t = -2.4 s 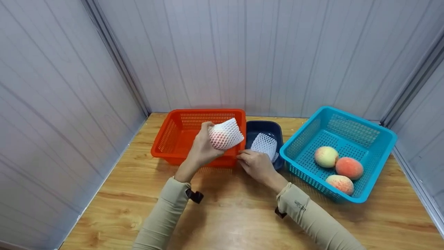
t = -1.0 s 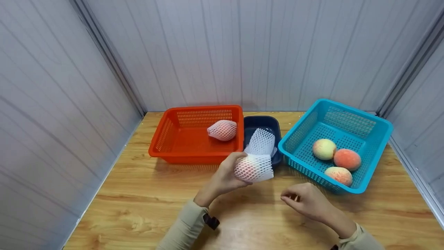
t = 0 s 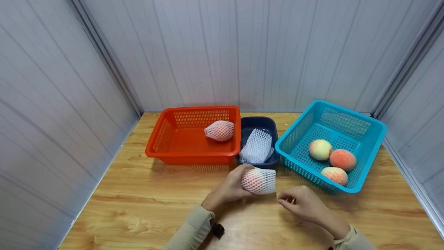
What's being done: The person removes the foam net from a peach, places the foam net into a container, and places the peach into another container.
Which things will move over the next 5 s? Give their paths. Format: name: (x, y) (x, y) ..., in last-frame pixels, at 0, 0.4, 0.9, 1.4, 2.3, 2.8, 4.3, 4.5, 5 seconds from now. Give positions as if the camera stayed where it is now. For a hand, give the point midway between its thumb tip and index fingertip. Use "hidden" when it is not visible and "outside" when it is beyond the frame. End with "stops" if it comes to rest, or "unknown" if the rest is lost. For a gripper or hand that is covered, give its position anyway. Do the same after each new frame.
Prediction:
pink and yellow peach: (254, 181) (255, 182) (254, 178) (254, 178) (254, 178) (254, 178) (255, 185) (256, 185) (259, 188)
white foam net: (259, 181) (259, 182) (258, 178) (258, 178) (258, 178) (258, 178) (262, 185) (263, 185) (267, 189)
left hand: (253, 180) (254, 181) (250, 176) (237, 174) (225, 185) (244, 177) (256, 183) (257, 184) (260, 187)
right hand: (277, 200) (276, 201) (275, 203) (278, 202) (291, 187) (285, 187) (278, 186) (277, 186) (269, 190)

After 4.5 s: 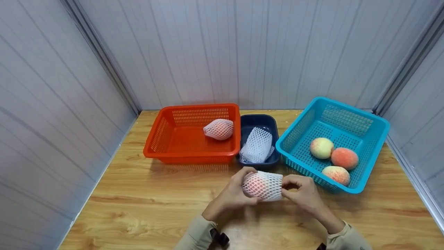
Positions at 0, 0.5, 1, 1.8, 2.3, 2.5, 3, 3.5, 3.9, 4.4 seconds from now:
pink and yellow peach: (256, 185) (259, 189) (263, 190) (266, 192) (268, 192) (270, 192) (282, 196) (290, 194) (294, 194) (297, 195)
white foam net: (264, 186) (267, 190) (268, 191) (269, 194) (270, 194) (269, 193) (263, 190) (261, 189) (259, 188) (258, 181)
left hand: (257, 184) (261, 187) (263, 189) (253, 182) (251, 181) (250, 181) (243, 181) (243, 181) (240, 181) (238, 175)
right hand: (278, 187) (270, 191) (265, 191) (268, 198) (272, 197) (274, 197) (281, 197) (287, 198) (293, 198) (297, 199)

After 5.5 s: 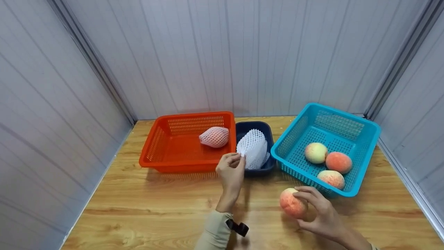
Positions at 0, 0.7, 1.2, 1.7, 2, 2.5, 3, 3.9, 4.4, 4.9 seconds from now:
pink and yellow peach: (293, 202) (293, 201) (296, 203) (297, 205) (297, 205) (297, 205) (296, 205) (303, 198) (313, 182) (312, 164)
left hand: (242, 154) (256, 161) (259, 156) (253, 147) (253, 152) (261, 164) (263, 163) (262, 165) (269, 163) (284, 163)
right hand: (293, 207) (292, 205) (294, 206) (297, 208) (296, 208) (296, 208) (295, 209) (302, 200) (311, 184) (308, 166)

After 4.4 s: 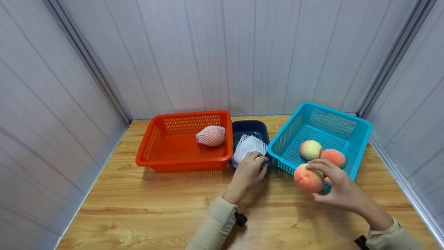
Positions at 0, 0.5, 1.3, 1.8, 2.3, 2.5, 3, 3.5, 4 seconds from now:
pink and yellow peach: (309, 178) (307, 160) (304, 156) (303, 160) (302, 161) (301, 163) stops
left hand: (265, 161) (280, 160) stops
right hand: (306, 180) (303, 162) (301, 158) (299, 160) (296, 161) (296, 162) (294, 162) (291, 158) (290, 142)

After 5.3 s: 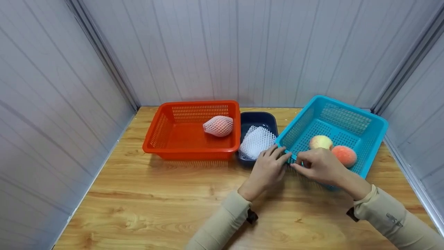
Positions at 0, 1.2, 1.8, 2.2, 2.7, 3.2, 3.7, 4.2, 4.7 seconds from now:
left hand: (286, 157) (222, 150) (217, 152) (218, 153) (213, 140) (210, 115) (217, 114) (224, 121) (221, 120)
right hand: (294, 165) (260, 171) (228, 151) stops

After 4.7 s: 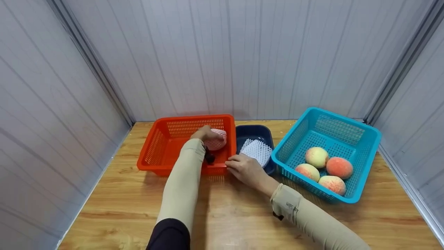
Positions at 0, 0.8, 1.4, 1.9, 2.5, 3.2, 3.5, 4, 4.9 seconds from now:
peach wrapped in white foam net: (215, 139) (211, 131) (224, 143) (242, 163) (252, 182) (255, 192) (253, 191) stops
left hand: (217, 134) (212, 126) (225, 139) (242, 159) (251, 179) (256, 189) (252, 185) (247, 182) (224, 182)
right hand: (224, 165) (233, 172) (266, 184) (275, 194) (277, 201) (277, 205) (277, 206) (279, 209) (280, 198)

